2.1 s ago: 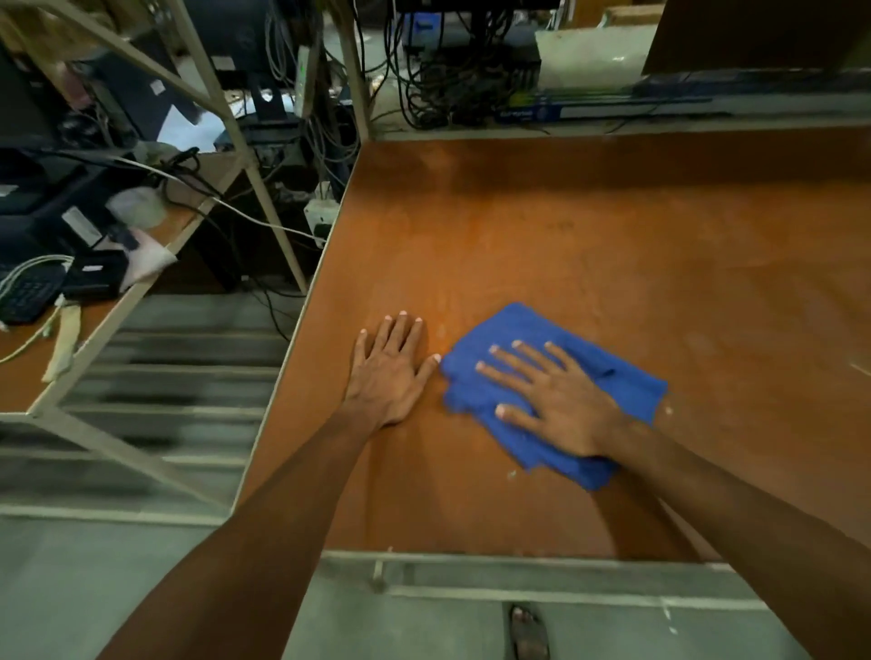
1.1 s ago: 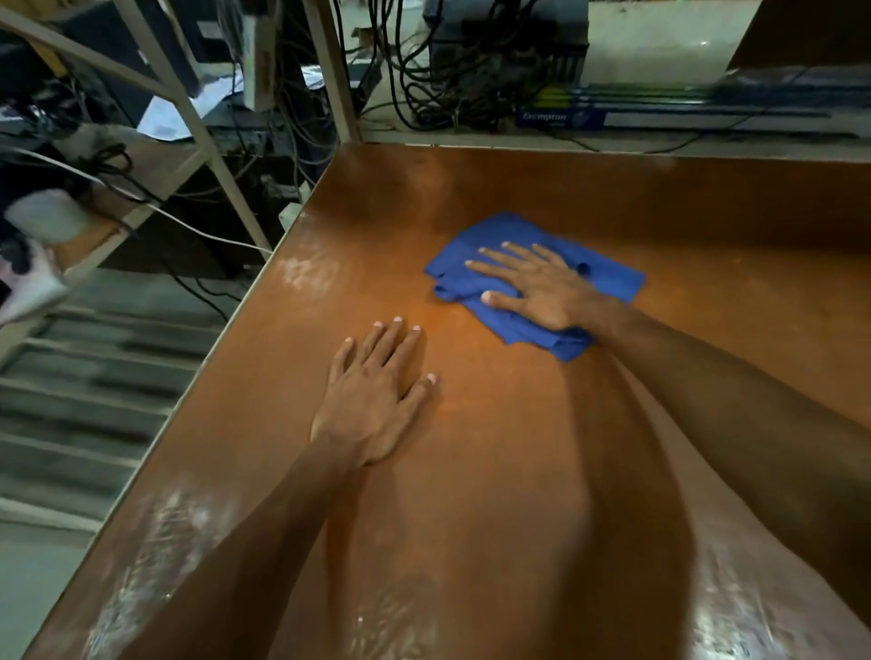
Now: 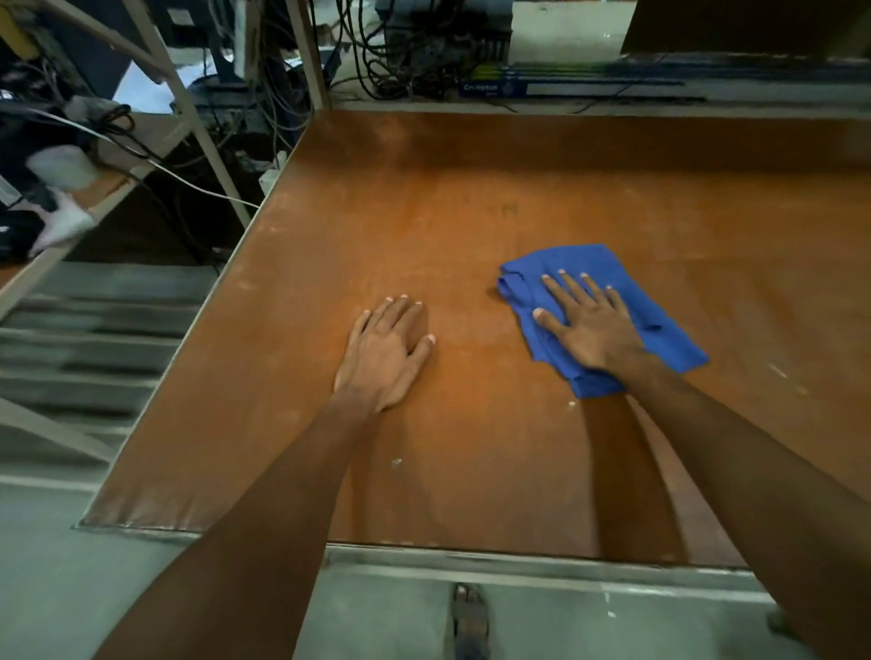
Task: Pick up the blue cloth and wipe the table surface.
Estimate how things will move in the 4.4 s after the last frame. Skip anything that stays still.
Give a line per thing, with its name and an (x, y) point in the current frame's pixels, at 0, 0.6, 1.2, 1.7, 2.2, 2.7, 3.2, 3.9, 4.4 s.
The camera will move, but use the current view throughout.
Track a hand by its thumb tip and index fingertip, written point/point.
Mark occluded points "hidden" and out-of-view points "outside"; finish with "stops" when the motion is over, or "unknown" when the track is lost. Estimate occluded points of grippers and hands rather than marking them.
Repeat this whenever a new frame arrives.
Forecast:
blue cloth: (592, 318) (628, 425) (697, 508) (718, 326) (670, 228) (629, 201) (723, 253) (790, 390) (864, 498)
left hand: (428, 336)/(416, 304) (463, 401)/(443, 358) (471, 408)/(445, 360) (543, 342)/(522, 306) (575, 252)/(545, 226) (575, 251)/(547, 224) (591, 279)/(562, 255) (605, 379)/(577, 341) (613, 387)/(583, 346)
right hand: (537, 311)/(547, 277) (572, 430)/(559, 372) (638, 531)/(613, 455) (666, 320)/(655, 283) (623, 230)/(616, 202) (597, 205)/(586, 181) (675, 246)/(673, 220) (730, 387)/(717, 338) (815, 525)/(777, 454)

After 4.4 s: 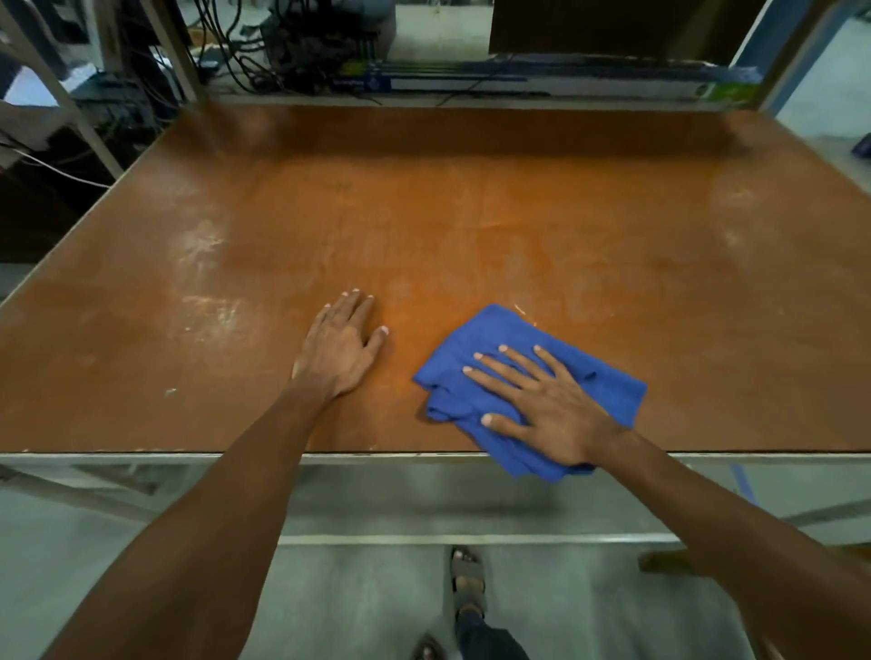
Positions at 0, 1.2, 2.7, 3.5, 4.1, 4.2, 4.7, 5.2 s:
blue cloth: (525, 392) (561, 199) (671, 266) (771, 402) (761, 286) (762, 269) (787, 205) (805, 167)
left hand: (381, 327)/(366, 297) (501, 219)/(482, 198) (567, 306)/(536, 276) (594, 345)/(563, 306) (651, 295)/(624, 266) (661, 282)/(630, 256) (707, 228)/(680, 206) (726, 196)/(706, 172)
right hand: (488, 415)/(474, 366) (528, 202)/(521, 180) (628, 264)/(627, 237) (725, 424)/(704, 370) (727, 294)/(705, 259) (734, 276)/(706, 248) (753, 203)/(737, 182) (771, 163)/(763, 148)

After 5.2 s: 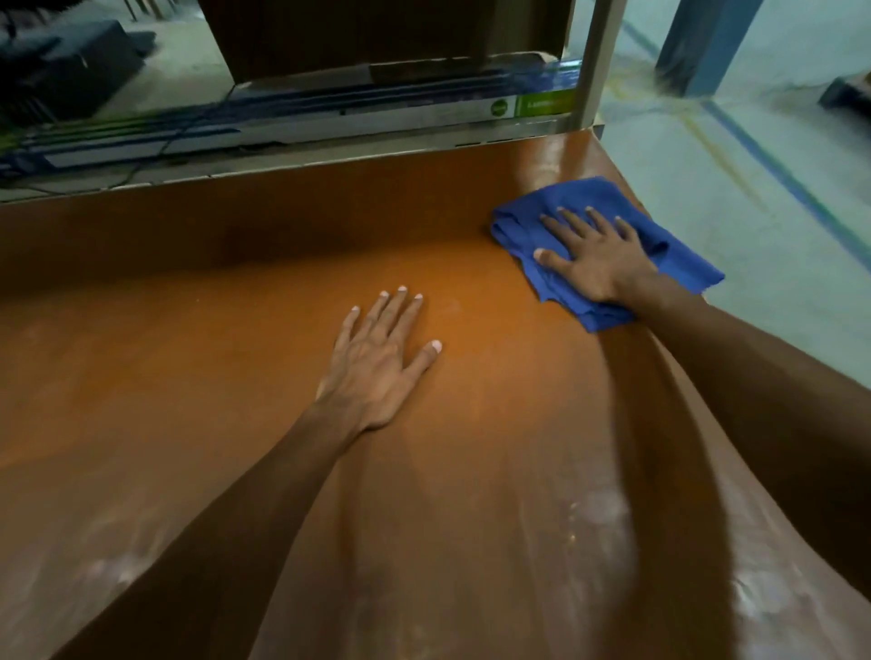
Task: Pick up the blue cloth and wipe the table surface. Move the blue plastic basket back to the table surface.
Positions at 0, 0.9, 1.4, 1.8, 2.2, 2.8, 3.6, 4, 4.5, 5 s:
blue cloth: (599, 252) (657, 369) (663, 540) outside outside outside hidden hidden outside outside
left hand: (434, 342)/(417, 291) (428, 373)/(409, 330) (368, 539)/(359, 474) outside/(420, 609) outside outside unknown
right hand: (539, 252)/(543, 218) (589, 377)/(586, 319) (573, 545)/(588, 451) outside outside outside unknown

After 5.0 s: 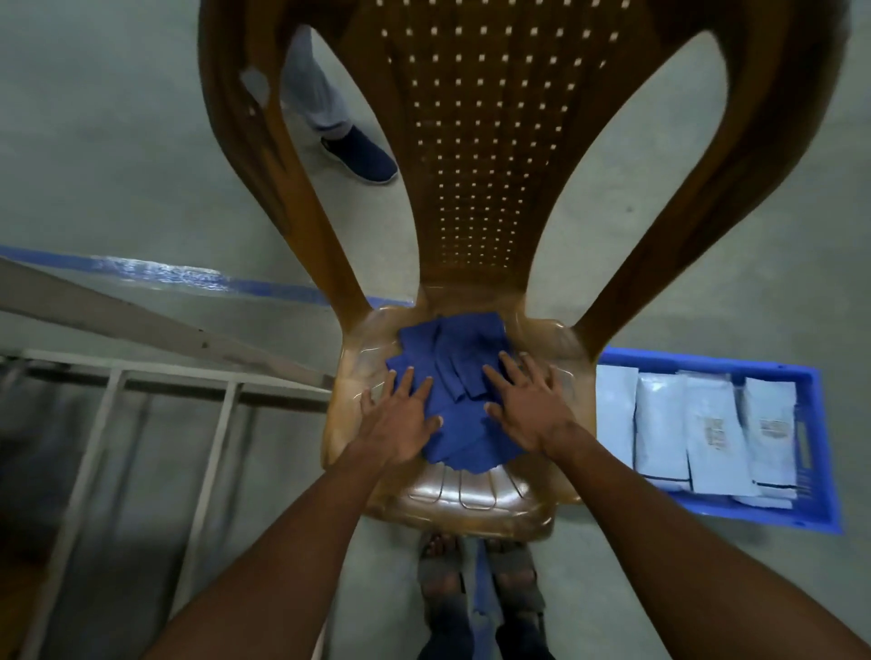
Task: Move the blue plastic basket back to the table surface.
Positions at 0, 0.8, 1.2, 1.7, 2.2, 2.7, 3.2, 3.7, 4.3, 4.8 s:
blue cloth: (459, 391) (482, 399) (482, 399) (482, 399) (482, 399) (482, 399) (482, 399) hidden hidden hidden
blue plastic basket of white packets: (708, 438) (708, 438) (709, 439) (721, 448) outside hidden hidden hidden hidden hidden
left hand: (440, 414)/(428, 372) (680, 491)/(667, 469) (609, 439)/(578, 402) (600, 418)/(601, 384) (842, 443)/(846, 343) unknown
right hand: (487, 401)/(488, 362) outside (810, 455)/(839, 422) (842, 452)/(859, 414) outside unknown

